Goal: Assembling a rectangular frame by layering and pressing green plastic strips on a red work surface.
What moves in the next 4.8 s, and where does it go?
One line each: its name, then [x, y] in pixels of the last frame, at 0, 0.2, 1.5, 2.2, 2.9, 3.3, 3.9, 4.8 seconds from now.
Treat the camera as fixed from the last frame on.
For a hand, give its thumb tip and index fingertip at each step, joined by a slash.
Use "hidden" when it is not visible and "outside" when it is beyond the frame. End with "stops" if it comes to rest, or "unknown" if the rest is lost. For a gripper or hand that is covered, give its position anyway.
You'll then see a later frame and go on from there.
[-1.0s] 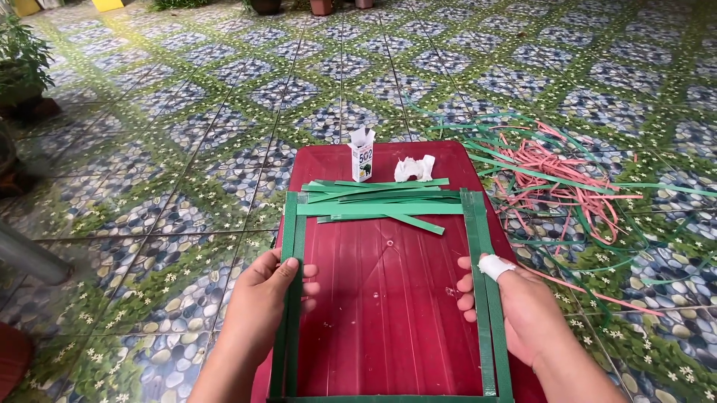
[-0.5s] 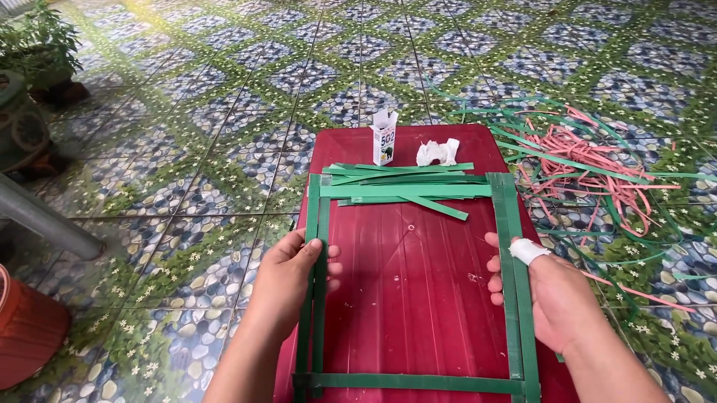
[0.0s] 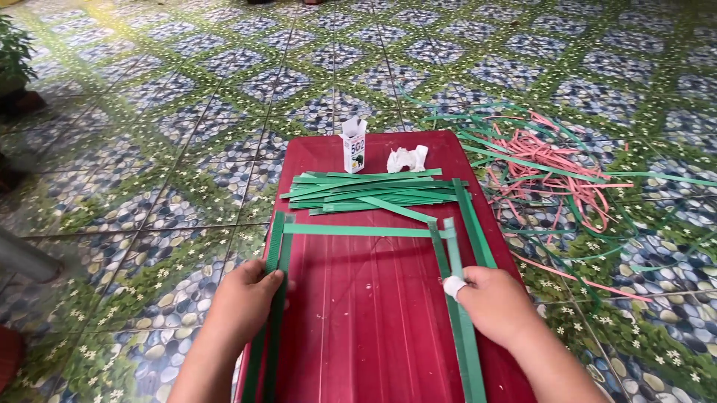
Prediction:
green plastic strip with taped end: [464, 313] [464, 318] [465, 318] [468, 319] [471, 330] [475, 330] [475, 323] [470, 317]
long green plastic strip: [264, 311] [267, 314] [267, 310] [270, 314] [269, 326] [268, 337] [265, 338] [275, 325]
left hand: [278, 273]/[287, 287] [278, 279]/[286, 292] [282, 279]/[278, 288] [287, 281]/[270, 269] [290, 293]/[278, 282] [290, 292]/[283, 297] [286, 281]/[275, 291] [290, 287]/[275, 272]
right hand: [453, 281]/[449, 288] [477, 275]/[480, 263] [474, 290]/[464, 280] [473, 294]/[463, 283] [477, 300]/[466, 279] [475, 290]/[463, 279] [475, 287]/[462, 276] [489, 273]/[492, 259]

